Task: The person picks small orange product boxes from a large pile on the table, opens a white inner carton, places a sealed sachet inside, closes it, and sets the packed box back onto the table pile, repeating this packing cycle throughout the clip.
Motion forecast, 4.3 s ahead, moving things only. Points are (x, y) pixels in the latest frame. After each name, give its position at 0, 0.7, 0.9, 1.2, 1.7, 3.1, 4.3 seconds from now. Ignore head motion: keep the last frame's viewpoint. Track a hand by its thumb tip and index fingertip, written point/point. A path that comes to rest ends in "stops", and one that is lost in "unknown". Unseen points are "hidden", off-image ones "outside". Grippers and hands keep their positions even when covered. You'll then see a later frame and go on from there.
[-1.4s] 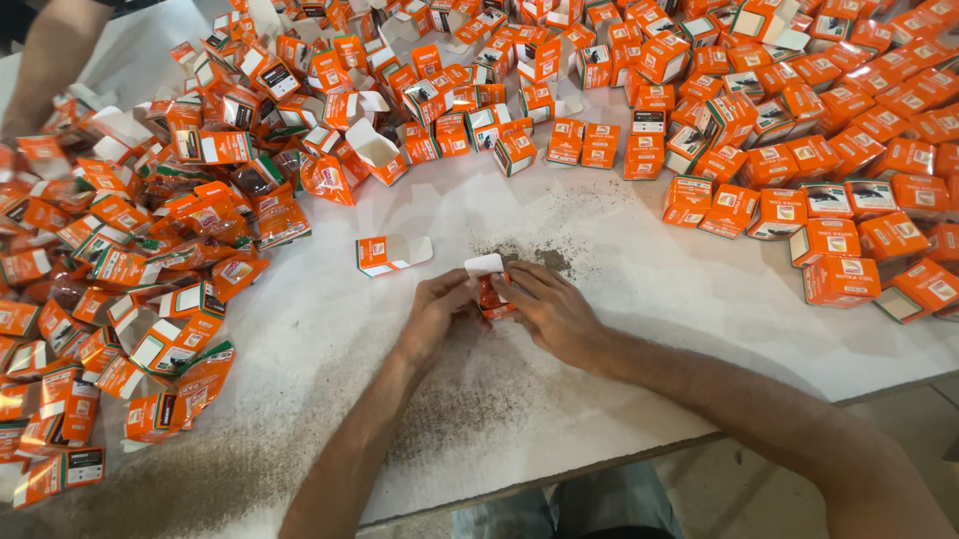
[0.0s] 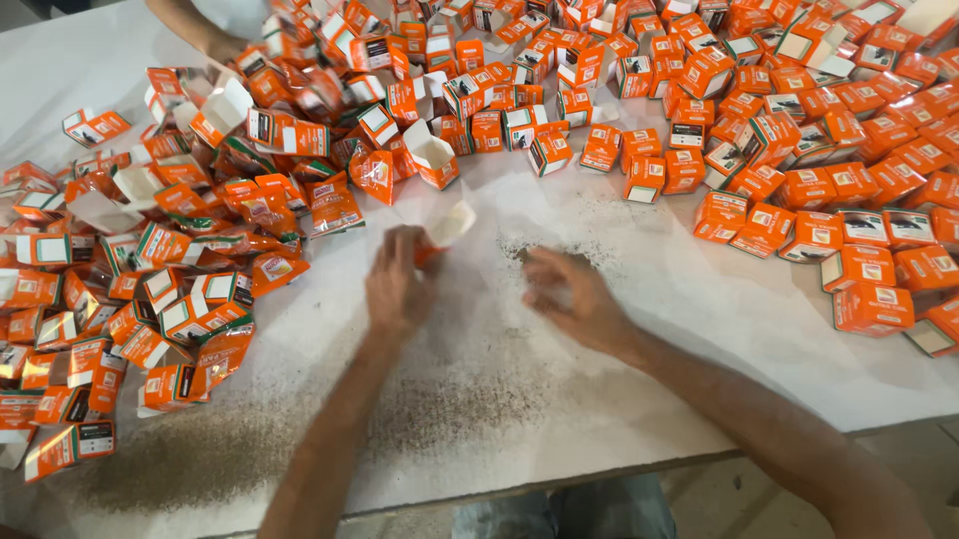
small orange carton: (437, 238) (512, 281) (515, 293) (516, 285) (512, 290) (517, 294) (610, 182)
sealed orange sachet: (333, 205) (393, 226) (448, 281) (522, 293) (511, 287) hidden hidden
left hand: (440, 260)/(424, 235) (400, 237)/(391, 218) (448, 294)/(441, 263) (513, 320)/(518, 284) (505, 289)/(474, 249) (513, 315)/(510, 295) (505, 184)/(501, 155)
right hand: (529, 299)/(542, 242) (516, 311)/(521, 258) (520, 325)/(519, 277) (523, 325)/(519, 274) (523, 330)/(523, 269) (524, 317)/(528, 279) (569, 245)/(580, 180)

